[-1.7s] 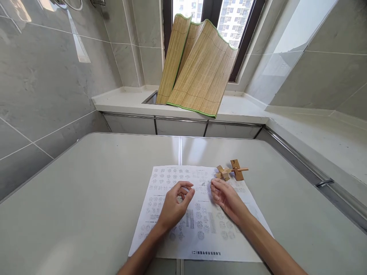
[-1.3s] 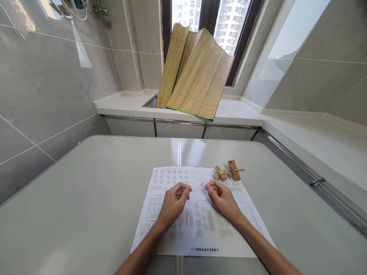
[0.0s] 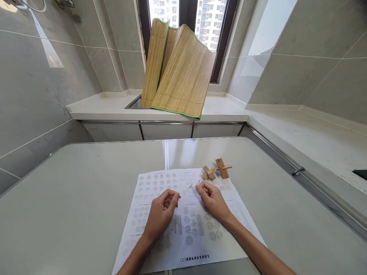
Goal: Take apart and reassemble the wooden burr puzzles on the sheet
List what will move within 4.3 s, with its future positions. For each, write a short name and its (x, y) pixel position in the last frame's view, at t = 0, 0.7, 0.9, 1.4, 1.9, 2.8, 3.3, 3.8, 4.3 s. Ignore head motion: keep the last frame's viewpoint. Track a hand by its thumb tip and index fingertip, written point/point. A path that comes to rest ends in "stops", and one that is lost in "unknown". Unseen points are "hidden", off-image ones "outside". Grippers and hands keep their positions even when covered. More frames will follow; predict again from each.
flat notched wooden puzzle piece: (222, 168) (222, 168) (222, 166) (221, 165) (221, 164) (220, 164) (220, 164) (227, 164) (193, 195)
flat notched wooden puzzle piece: (222, 168) (222, 168) (222, 168) (222, 167) (221, 166) (221, 166) (221, 166) (226, 164) (192, 190)
flat slotted wooden puzzle piece: (225, 168) (225, 168) (226, 168) (226, 167) (226, 166) (225, 168) (226, 168) (229, 163) (192, 201)
left hand: (181, 194)/(180, 203) (181, 194)/(181, 204) (182, 194)/(181, 205) (182, 193)/(181, 204) (182, 194)/(181, 205) (182, 195)/(182, 206) (183, 195)/(182, 205) (183, 196)/(182, 205) (192, 217)/(181, 185)
right hand: (196, 185)/(203, 196) (223, 170)/(226, 186) (225, 168)/(228, 184) (224, 167)/(226, 180) (223, 167)/(225, 179) (222, 168)/(224, 178) (223, 168)/(226, 178) (220, 168)/(218, 182) (190, 203)/(189, 215)

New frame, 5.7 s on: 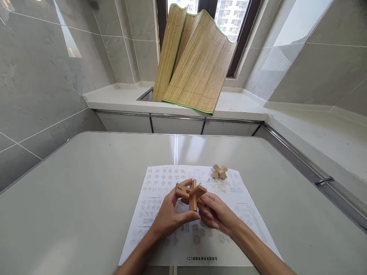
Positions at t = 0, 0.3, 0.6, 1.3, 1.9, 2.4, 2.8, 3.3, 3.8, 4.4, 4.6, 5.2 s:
flat notched wooden puzzle piece: (195, 193) (196, 189) (196, 190) (198, 188) (198, 189) (196, 191) (178, 181) (158, 174) (155, 174) (153, 177) stops
flat notched wooden puzzle piece: (185, 192) (189, 184) (190, 184) (193, 182) (194, 182) (202, 174) (200, 177) (196, 184) (194, 188) (190, 193) (189, 197) (193, 194)
flat slotted wooden puzzle piece: (193, 197) (192, 193) (192, 194) (194, 192) (195, 192) (204, 180) (204, 183) (201, 187) (199, 191) (197, 195) (195, 200) (204, 197)
left hand: (200, 215)/(193, 182) (192, 195)/(190, 188) (192, 197)/(189, 188) (185, 188)/(195, 187) (188, 189)/(194, 190) (187, 189)/(192, 190) (168, 176)/(171, 177) (152, 172)/(152, 173) (146, 177)/(149, 180) (174, 183)/(176, 183) (187, 191)/(189, 195) (187, 189)/(189, 192)
right hand: (201, 194)/(201, 206) (200, 195)/(200, 204) (199, 196)/(199, 206) (202, 193)/(202, 204) (203, 193)/(204, 204) (207, 186)/(207, 195) (209, 183)/(203, 187) (206, 185)/(202, 194) (205, 187)/(202, 199) (202, 192)/(202, 203) (203, 197)/(203, 201) (205, 196)/(200, 186)

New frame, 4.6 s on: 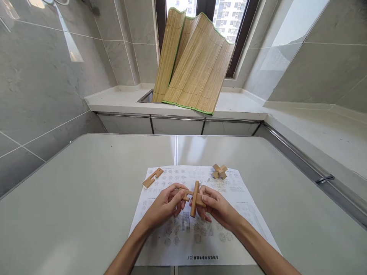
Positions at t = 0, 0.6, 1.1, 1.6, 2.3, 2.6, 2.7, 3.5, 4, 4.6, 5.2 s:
flat notched wooden puzzle piece: (189, 196) (193, 193) (192, 192) (193, 190) (183, 182) (184, 186) (186, 188) (188, 196) (178, 194) (166, 189) (153, 184)
flat slotted wooden puzzle piece: (195, 199) (204, 196) (203, 195) (205, 194) (207, 191) (202, 193) (201, 196) (199, 199) (182, 194) (167, 177) (163, 183)
left hand: (187, 190)/(189, 194) (187, 188)/(189, 191) (186, 186)/(189, 190) (186, 186)/(188, 189) (179, 181)/(179, 183) (182, 189)/(181, 189) (184, 191)/(183, 191) (188, 200)/(189, 192) (182, 198)/(189, 186) (170, 184)/(172, 174) (189, 206)/(194, 207)
right hand: (203, 196)/(203, 200) (205, 195)/(200, 185) (205, 194)/(198, 182) (205, 192)/(202, 182) (205, 188)/(205, 179) (202, 192)/(201, 181) (202, 193)/(199, 184) (201, 195)/(199, 188) (197, 201)/(190, 194) (197, 200)/(191, 195) (220, 171)/(216, 176)

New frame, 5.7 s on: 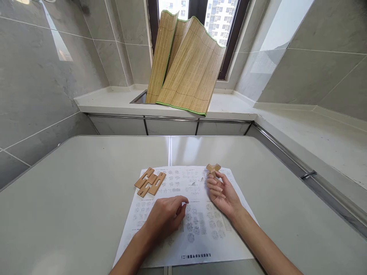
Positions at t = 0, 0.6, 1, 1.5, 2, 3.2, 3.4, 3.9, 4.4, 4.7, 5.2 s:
small blocky wooden burr puzzle: (213, 170) (190, 206) (185, 200) (184, 197) (183, 196) (184, 193) (183, 193) (183, 191) (186, 197) (185, 202) (183, 202)
left hand: (183, 206)/(188, 207) (187, 215)/(197, 193) (188, 216)/(188, 194) (194, 210)/(184, 191) (190, 204)/(181, 189) (189, 201)/(181, 184) (190, 204)/(183, 185) (188, 200)/(177, 185) (188, 206)/(179, 193) (191, 211)/(186, 191) (189, 212)/(186, 191)
right hand: (215, 172)/(215, 178) (198, 210)/(200, 222) (190, 207)/(190, 219) (188, 199)/(186, 203) (184, 205)/(182, 194) (189, 200)/(183, 186) (190, 199)/(185, 193) (197, 186)/(194, 189) (197, 195)/(200, 197) (195, 202)/(197, 203) (196, 192)/(195, 204)

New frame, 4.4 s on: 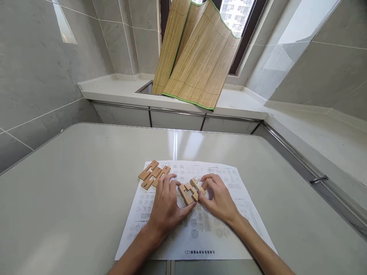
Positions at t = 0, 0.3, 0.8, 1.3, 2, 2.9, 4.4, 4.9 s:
small blocky wooden burr puzzle: (191, 192) (189, 196) (187, 197) (135, 204) (140, 203) stops
left hand: (193, 201)/(184, 188) (195, 206)/(191, 186) (193, 207)/(191, 186) (147, 208)/(135, 189) (148, 203)/(137, 189) (140, 165)/(140, 166) (149, 174)/(150, 177) (151, 177)/(148, 181)
right hand: (202, 190)/(205, 193) (200, 198)/(202, 199) (202, 188)/(200, 199) (199, 189)/(198, 201) stops

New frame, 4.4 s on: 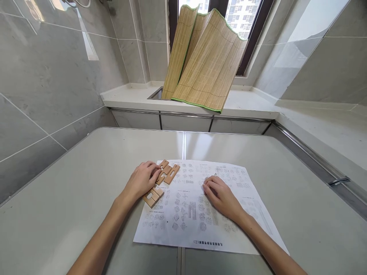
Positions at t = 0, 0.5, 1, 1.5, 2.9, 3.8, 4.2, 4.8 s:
flat notched wooden puzzle piece: (162, 165) (162, 165) (167, 164) (191, 173) (188, 175) stops
flat notched wooden puzzle piece: (164, 173) (165, 172) (170, 169) (193, 183) (201, 190) (209, 181) (208, 181) (206, 182)
flat slotted wooden puzzle piece: (172, 173) (172, 173) (174, 174) (198, 191) (212, 175) (219, 172) (219, 174) (214, 177)
left hand: (161, 170)/(162, 173) (163, 173)/(160, 176) (170, 168)/(165, 173) (195, 184)/(190, 181) (202, 197)/(194, 196) (204, 179)/(202, 192) stops
right hand: (205, 186)/(207, 196) (205, 185)/(207, 196) (205, 185)/(207, 195) (205, 186)/(206, 187) (211, 179)/(214, 168) (229, 177)/(215, 167) (224, 181)/(213, 167) (221, 185)/(209, 169)

